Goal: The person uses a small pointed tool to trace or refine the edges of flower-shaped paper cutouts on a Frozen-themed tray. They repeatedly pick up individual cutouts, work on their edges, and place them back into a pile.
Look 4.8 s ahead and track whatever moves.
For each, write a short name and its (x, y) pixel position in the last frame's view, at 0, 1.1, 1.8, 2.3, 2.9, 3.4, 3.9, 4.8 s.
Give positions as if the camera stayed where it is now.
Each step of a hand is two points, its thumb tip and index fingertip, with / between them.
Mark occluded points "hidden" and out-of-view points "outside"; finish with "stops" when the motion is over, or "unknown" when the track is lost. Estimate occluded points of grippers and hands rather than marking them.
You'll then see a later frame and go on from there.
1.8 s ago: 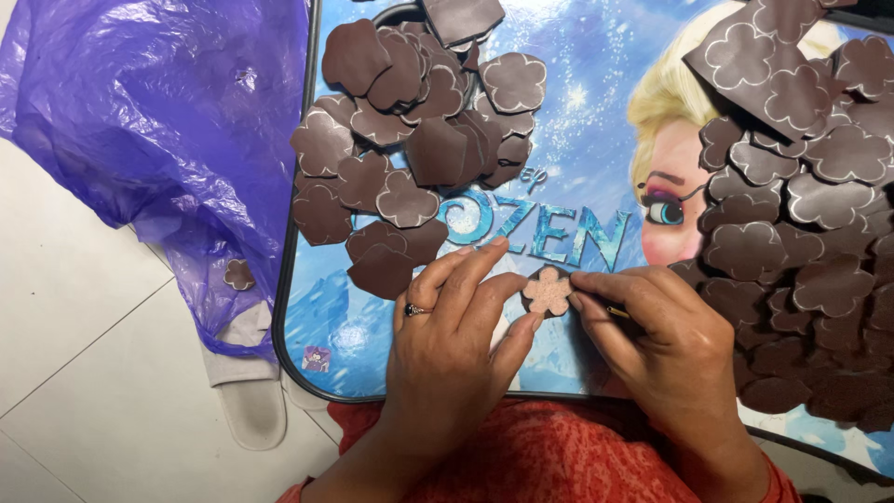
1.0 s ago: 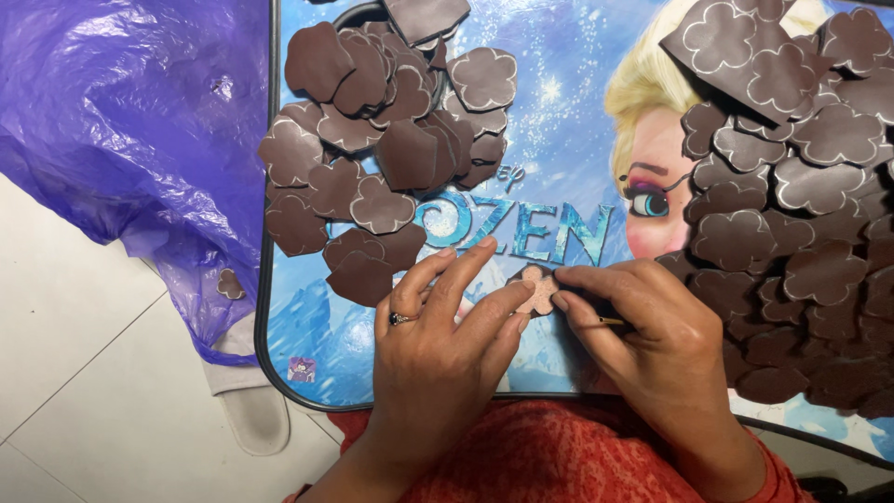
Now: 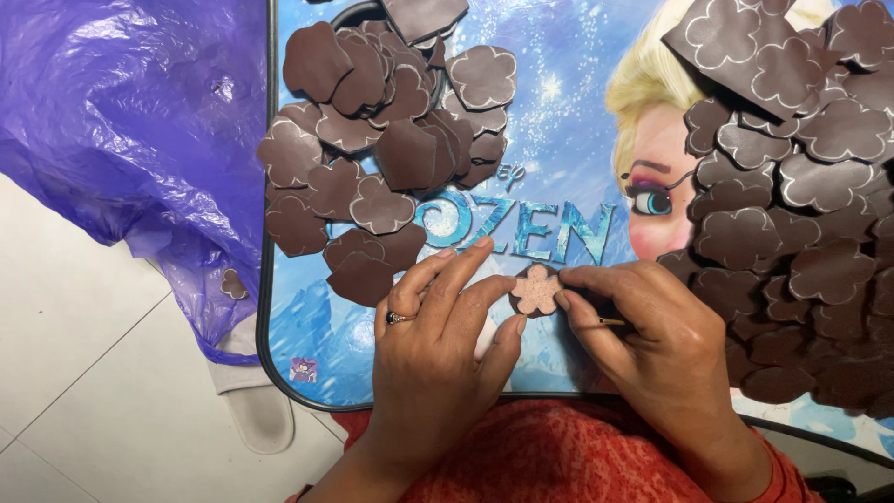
thin gold pointed tool: (610, 321) (722, 334) (573, 353) (568, 358) (575, 363) (571, 366) (564, 368) (572, 323)
left hand: (520, 324)/(504, 284) (505, 354)/(533, 304) (514, 371)/(519, 315) (515, 370)/(521, 308) (514, 367)/(515, 321) (509, 365)/(510, 333) (511, 369)/(498, 359) (513, 378)/(510, 314)
right hand: (565, 299)/(571, 275) (727, 317)/(669, 298) (542, 328)/(539, 320) (541, 333)/(542, 329) (548, 338)/(546, 331) (540, 342)/(543, 334) (541, 350)/(544, 341) (543, 300)/(546, 299)

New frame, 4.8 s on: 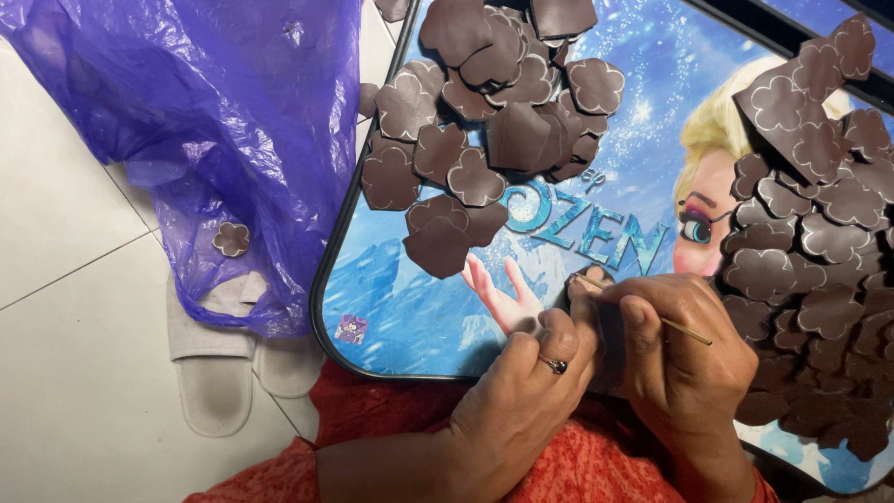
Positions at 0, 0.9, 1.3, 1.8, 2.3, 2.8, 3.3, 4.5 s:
thin gold pointed tool: (651, 314) (671, 304) (673, 300) (672, 322) (682, 318) (684, 328) (684, 327) (663, 347)
left hand: (562, 365)/(572, 304) (569, 347)/(576, 297) (570, 346)/(581, 293) (567, 348)/(584, 295) (568, 346)/(589, 291) (572, 335)/(605, 275) (581, 325)/(607, 278) (592, 315)/(612, 289)
right hand: (628, 289)/(622, 291) (652, 282)/(645, 285) (659, 278)/(653, 281) (651, 298)/(649, 299) (663, 296)/(659, 297) (666, 303)/(662, 310) (667, 306)/(661, 311) (638, 319)/(631, 323)

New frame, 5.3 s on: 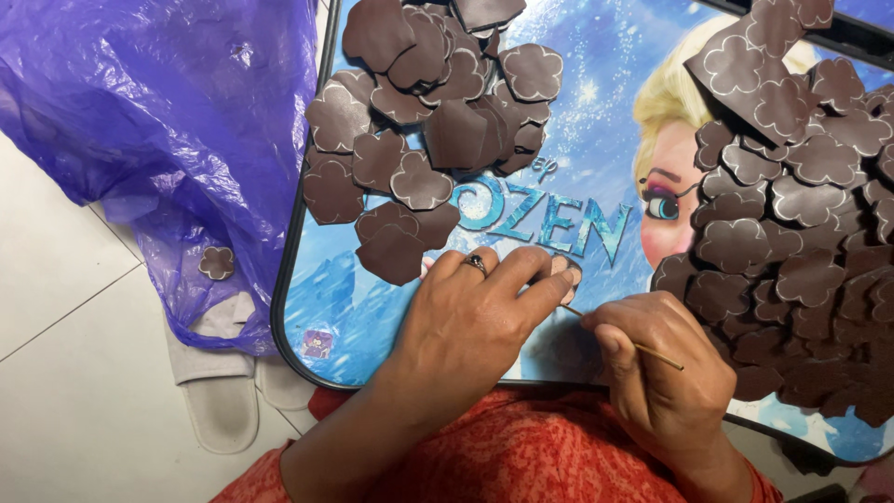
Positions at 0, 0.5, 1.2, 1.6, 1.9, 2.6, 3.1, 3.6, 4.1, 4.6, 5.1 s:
thin gold pointed tool: (624, 338) (699, 337) (630, 279) (599, 272) (588, 292) hidden hidden (600, 379) (582, 373) (624, 385) hidden
tan flower-shaped template: (564, 277) (567, 281) (519, 271) (530, 302) (521, 298) (526, 286) (597, 319) (577, 320) (558, 308) (588, 316) (628, 290)
brown rounded cutout: (567, 275) (567, 275) (567, 275) (562, 284) (566, 292) (818, 345) (768, 374) hidden hidden hidden hidden
brown rounded cutout: (531, 71) (531, 71) (531, 71) (531, 71) (531, 71) (531, 71) (531, 71) (531, 71) (538, 71) (560, 75) (557, 280)
left hand: (541, 305)/(567, 274) (545, 298)/(556, 265) (518, 284)/(497, 264) (528, 305)/(512, 292) (515, 299)/(503, 284) (512, 289)/(507, 268) (574, 327)/(583, 316) (558, 322)/(561, 289) (571, 105)/(558, 46) (591, 73)/(592, 53) (551, 316)/(539, 254)
right hand: (601, 318)/(600, 318) (688, 309)/(659, 316) (625, 292)/(625, 267) (576, 299)/(600, 254) (576, 308)/(596, 282) (854, 367)/(862, 354) (806, 369)/(842, 362) (596, 342)/(601, 312) (585, 346)/(587, 311) (603, 342)/(619, 316) (661, 296)/(664, 281)

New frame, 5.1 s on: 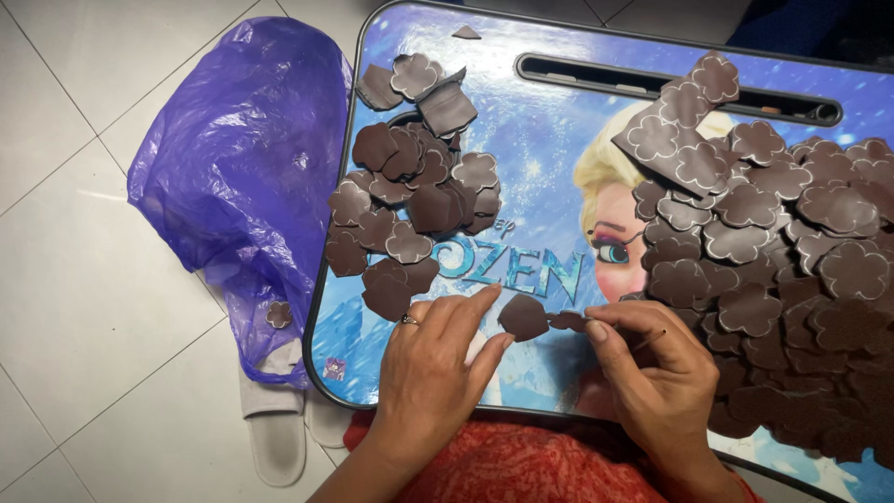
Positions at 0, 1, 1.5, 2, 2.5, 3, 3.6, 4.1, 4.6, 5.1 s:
thin gold pointed tool: hidden hidden (556, 320) (557, 320) (558, 320) (556, 323) (588, 328) (578, 342) stops
tan flower-shaped template: (568, 321) (519, 314) stops
left hand: (505, 343)/(490, 293) (510, 344)/(491, 317) (509, 343)/(493, 314) (509, 342)/(493, 309) (504, 333)/(494, 311) (509, 331)/(488, 305) (509, 328)/(495, 311) (509, 327)/(496, 309) (511, 331)/(503, 298) (510, 331)/(503, 296)
right hand: (595, 325)/(597, 313) (562, 315)/(564, 288) (541, 337)/(539, 294) (541, 336)/(541, 294) (539, 335)/(541, 295) (541, 336)/(541, 295) (547, 333)/(556, 293) (546, 336)/(548, 296) stops

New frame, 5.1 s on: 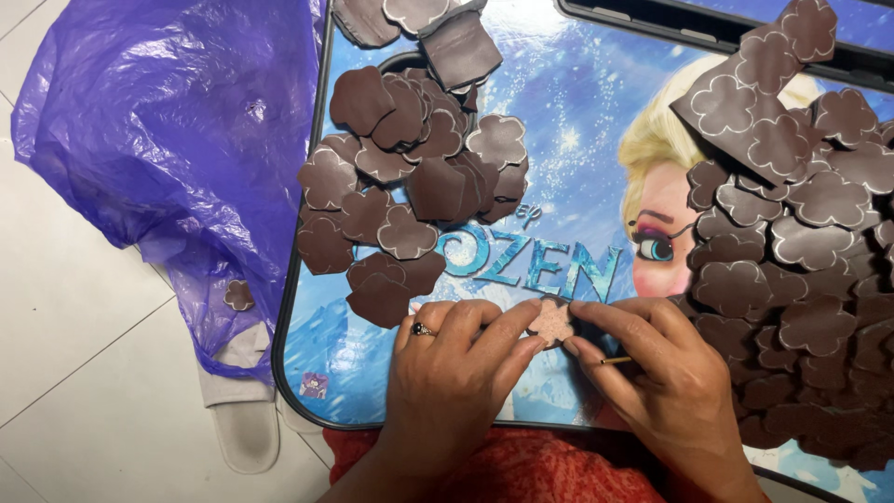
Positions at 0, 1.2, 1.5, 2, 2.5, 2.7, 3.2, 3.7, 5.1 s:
thin gold pointed tool: (616, 361) (596, 384) (584, 386) (582, 379) (587, 365) (590, 363) (596, 352) (605, 347) (629, 349)
left hand: (536, 348)/(529, 306) (534, 391)/(535, 348) (526, 397)/(530, 352) (524, 400)/(527, 351) (527, 389)/(531, 341) (522, 393)/(531, 339) (540, 395)/(533, 346) (541, 386)/(531, 348) (534, 380)/(539, 336)
right hand: (576, 351)/(581, 307) (559, 358)/(559, 351) (550, 360)/(552, 352) (547, 354)/(550, 351) (554, 336)/(554, 336) (559, 336)/(559, 336) (565, 327)/(564, 323) (576, 321)/(574, 320) (602, 322)/(595, 323)

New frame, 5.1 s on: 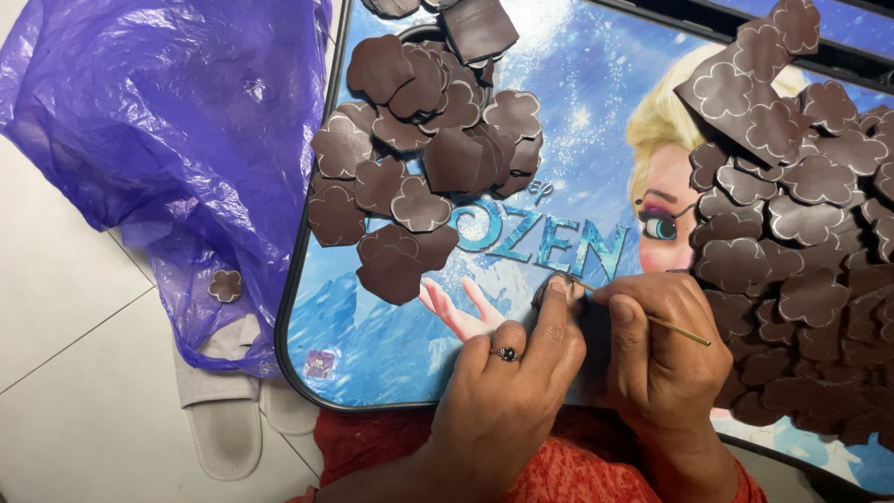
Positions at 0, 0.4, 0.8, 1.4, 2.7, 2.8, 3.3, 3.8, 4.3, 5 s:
thin gold pointed tool: (645, 316) (656, 316) (654, 328) (654, 320) (651, 329) (651, 337) (639, 349) (638, 351) (629, 358) (689, 362)
left hand: (548, 353)/(553, 309) (545, 350)/(569, 288) (546, 349)/(569, 289) (541, 351)/(568, 289) (542, 339)/(568, 299) (545, 330)/(565, 304) (546, 321)/(570, 301) (551, 316)/(572, 297) (550, 316)/(571, 297) (542, 348)/(554, 309)
right hand: (619, 289)/(610, 292) (631, 289)/(620, 296) (625, 298)/(618, 305) (627, 293)/(620, 300) (625, 303)/(618, 312) (624, 309)/(617, 320) (611, 322)/(602, 328) (615, 326)/(606, 334) (600, 334)/(593, 335) (673, 341)/(648, 323)

